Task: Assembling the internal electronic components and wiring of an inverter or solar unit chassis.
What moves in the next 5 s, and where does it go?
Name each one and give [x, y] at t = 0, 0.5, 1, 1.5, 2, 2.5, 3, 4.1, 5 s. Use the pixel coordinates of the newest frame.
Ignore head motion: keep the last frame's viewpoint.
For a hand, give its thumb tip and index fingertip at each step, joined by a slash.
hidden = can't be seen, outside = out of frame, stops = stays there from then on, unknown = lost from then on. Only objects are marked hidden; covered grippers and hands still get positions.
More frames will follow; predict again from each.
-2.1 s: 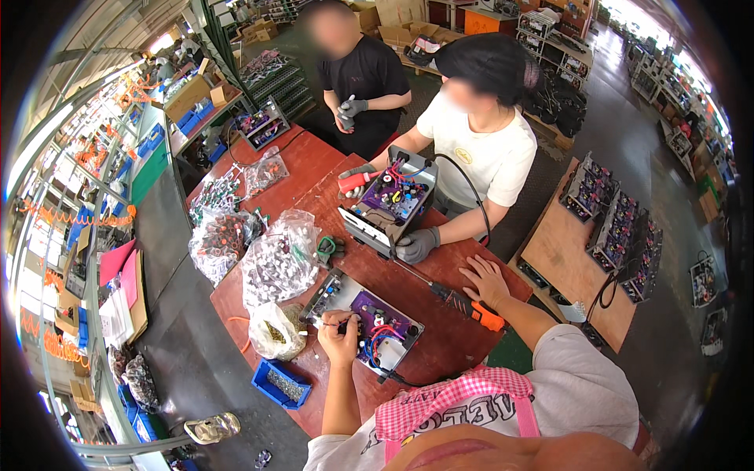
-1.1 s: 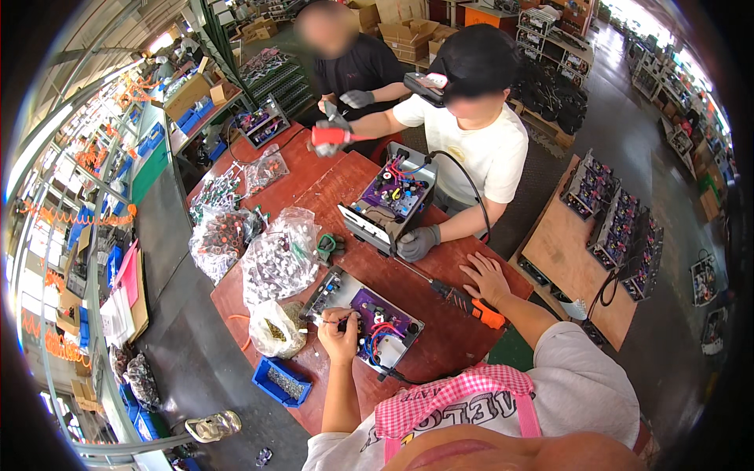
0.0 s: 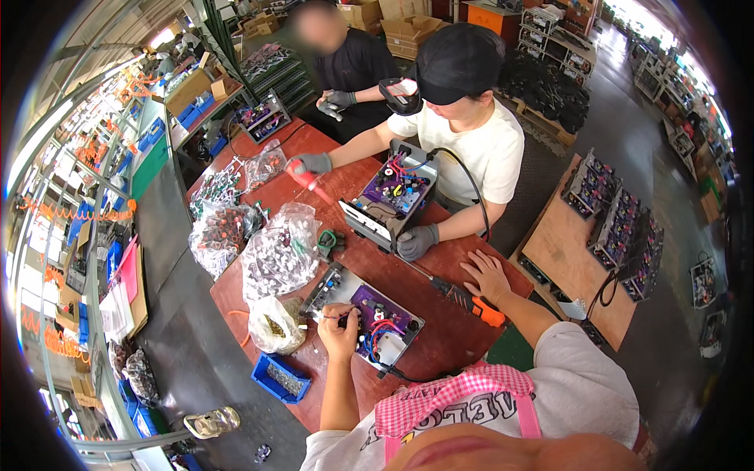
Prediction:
open inverter chassis with purple circuit boards: [365, 318] [365, 318] [365, 318] [365, 318] [365, 318] [365, 318] [365, 318] [358, 287] [359, 268]

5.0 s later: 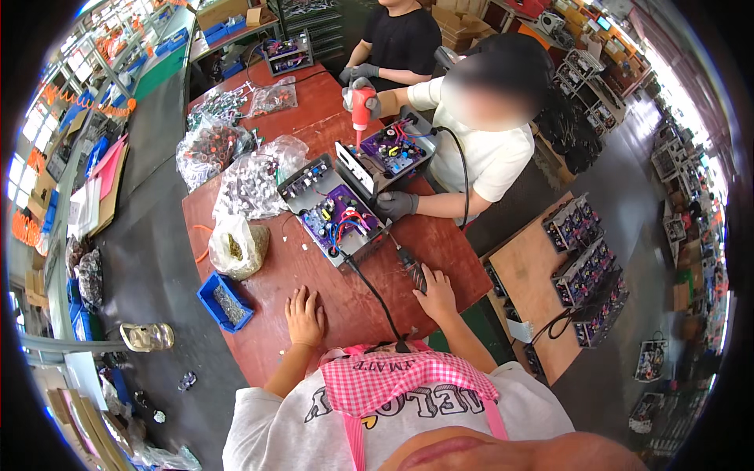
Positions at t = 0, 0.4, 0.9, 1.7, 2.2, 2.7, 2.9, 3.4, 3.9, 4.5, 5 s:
orange and black electric screwdriver: [416, 272] [443, 328] [357, 329] stops
left hand: [321, 309]/[314, 292] [320, 309]/[314, 293] [296, 333]/[295, 327] [347, 333]/[347, 314] [347, 328]/[345, 309] [345, 330]/[342, 310] [345, 327]/[344, 307] [343, 328]/[341, 308] [341, 334]/[337, 315] [357, 332]/[361, 319] [431, 320]/[439, 310]
right hand: [415, 292]/[426, 265] [438, 342]/[448, 314] [358, 336]/[351, 310] [466, 291]/[463, 278] [633, 449]/[622, 448] outside [621, 468]/outside unknown

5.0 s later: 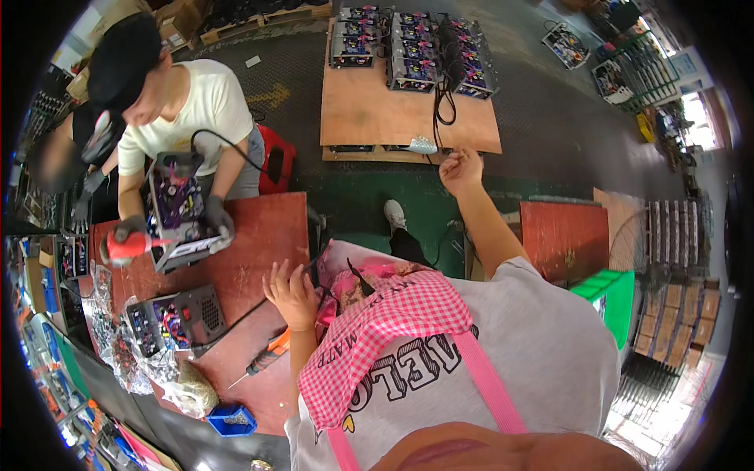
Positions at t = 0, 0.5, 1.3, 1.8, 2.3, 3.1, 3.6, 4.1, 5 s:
open inverter chassis with purple circuit boards: [412, 73] [412, 73] [408, 87] [374, 129] [352, 268] [295, 460] [280, 433] [281, 423] [259, 403]
left hand: [304, 277]/[298, 265] [315, 255]/[272, 238] [331, 250]/[282, 236] [315, 221]/[277, 220] [302, 260]/[337, 225] [277, 446]/[272, 416] [259, 410]/[267, 396] [281, 449]/[274, 429] [241, 425]/[237, 406]
right hand: [467, 146]/[459, 146] [404, 96]/[409, 96] [419, 93]/[423, 94] [396, 119]/[402, 116] [376, 180]/[388, 183] [316, 450]/[308, 442] [291, 447]/[280, 439] [269, 371]/[255, 350] [282, 364]/[278, 360]

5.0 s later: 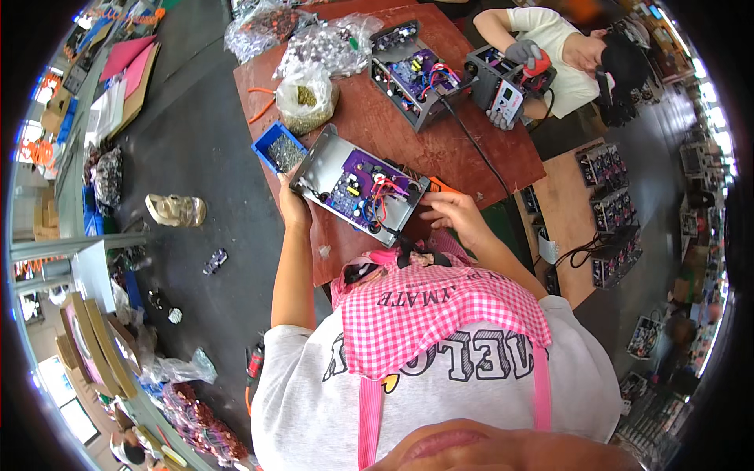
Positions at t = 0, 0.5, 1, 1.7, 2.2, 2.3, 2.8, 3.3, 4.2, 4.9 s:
orange and black electric screwdriver: [426, 183] [427, 185] [426, 156] [423, 153] [424, 154] [427, 155] [434, 157] [433, 167] [428, 167] [425, 164]
small purple circuit board: [214, 261] [214, 261] [214, 261] [214, 261] [214, 261] [214, 261] [214, 261] [219, 258] [254, 265] [325, 167]
left hand: [280, 172]/[302, 162] [354, 226]/[373, 222] [348, 218]/[355, 222] [320, 197]/[321, 199] [322, 211]/[313, 206] [324, 218]/[311, 207] [229, 266]/[233, 264] [222, 254]/[226, 254] [253, 270]/[246, 270] [319, 183]/[314, 177]
right hand: [436, 201]/[425, 195] [435, 202]/[431, 172] [440, 178]/[441, 153] [436, 172]/[436, 150] [437, 173]/[437, 150] [440, 174]/[440, 151] [450, 179]/[448, 154] [446, 191]/[447, 162] [442, 189]/[444, 162] [438, 186]/[441, 160]

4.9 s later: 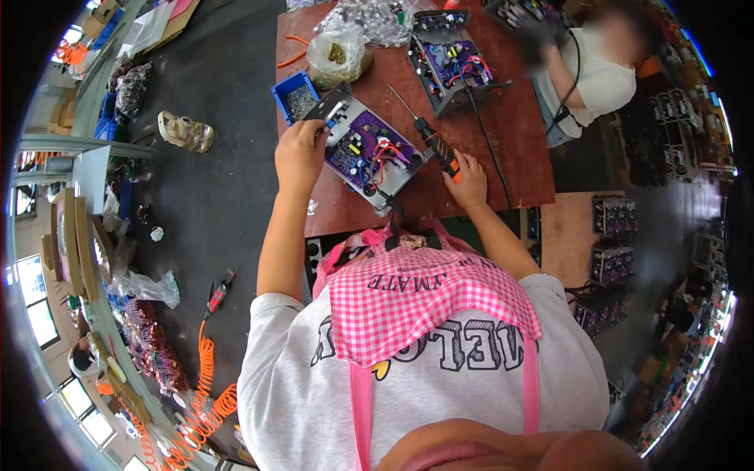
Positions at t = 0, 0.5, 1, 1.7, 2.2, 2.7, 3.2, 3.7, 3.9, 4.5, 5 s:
orange and black electric screwdriver: [439, 148] [437, 147] [434, 148] [432, 149] [443, 151] [449, 155] [451, 162] [477, 189] [506, 191] [467, 186] [452, 186]
left hand: [325, 133]/[321, 125] [324, 122]/[321, 120] [323, 119]/[315, 123] [315, 117]/[311, 117] [331, 136]/[308, 114] [334, 130]/[323, 132] [330, 130]/[317, 112] [337, 55]/[337, 52] [348, 65]/[349, 62] [345, 67]/[342, 63] [335, 46]/[333, 51]
right hand: [446, 174]/[456, 150] [444, 173]/[454, 148] [442, 174]/[453, 149] [441, 175]/[451, 151] [450, 183]/[461, 153] [450, 187]/[464, 160] [452, 192]/[464, 169] [484, 219]/[476, 199] [516, 239]/[480, 202] [456, 238]/[461, 188] [441, 236]/[461, 185]

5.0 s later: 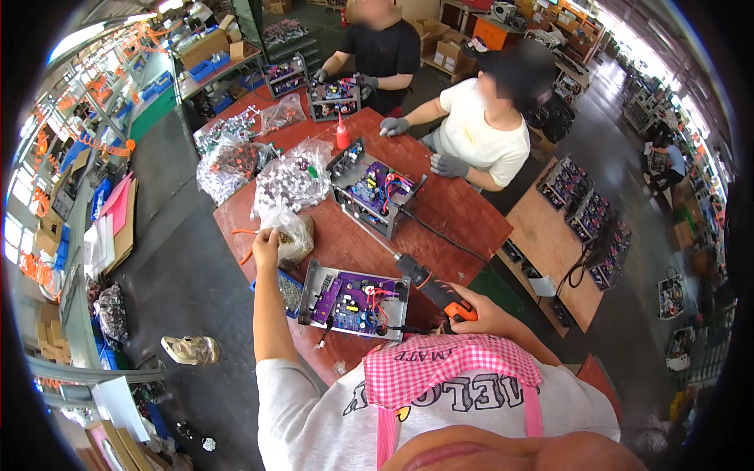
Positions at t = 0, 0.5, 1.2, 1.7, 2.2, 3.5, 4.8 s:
orange and black electric screwdriver: [437, 291] [449, 306] [452, 318] [444, 311] [444, 311] [440, 312] [436, 317]
left hand: [276, 229]/[276, 234] [288, 281]/[296, 277] [319, 285]/[332, 281] [317, 265]/[328, 263] [315, 270]/[326, 265] [315, 270]/[326, 265] [312, 278]/[320, 272]
right hand: [454, 330]/[443, 285] [471, 336]/[454, 292] [476, 344]/[457, 305] [466, 340]/[451, 297] [465, 339]/[448, 297] [463, 340]/[446, 298] [458, 343]/[442, 303]

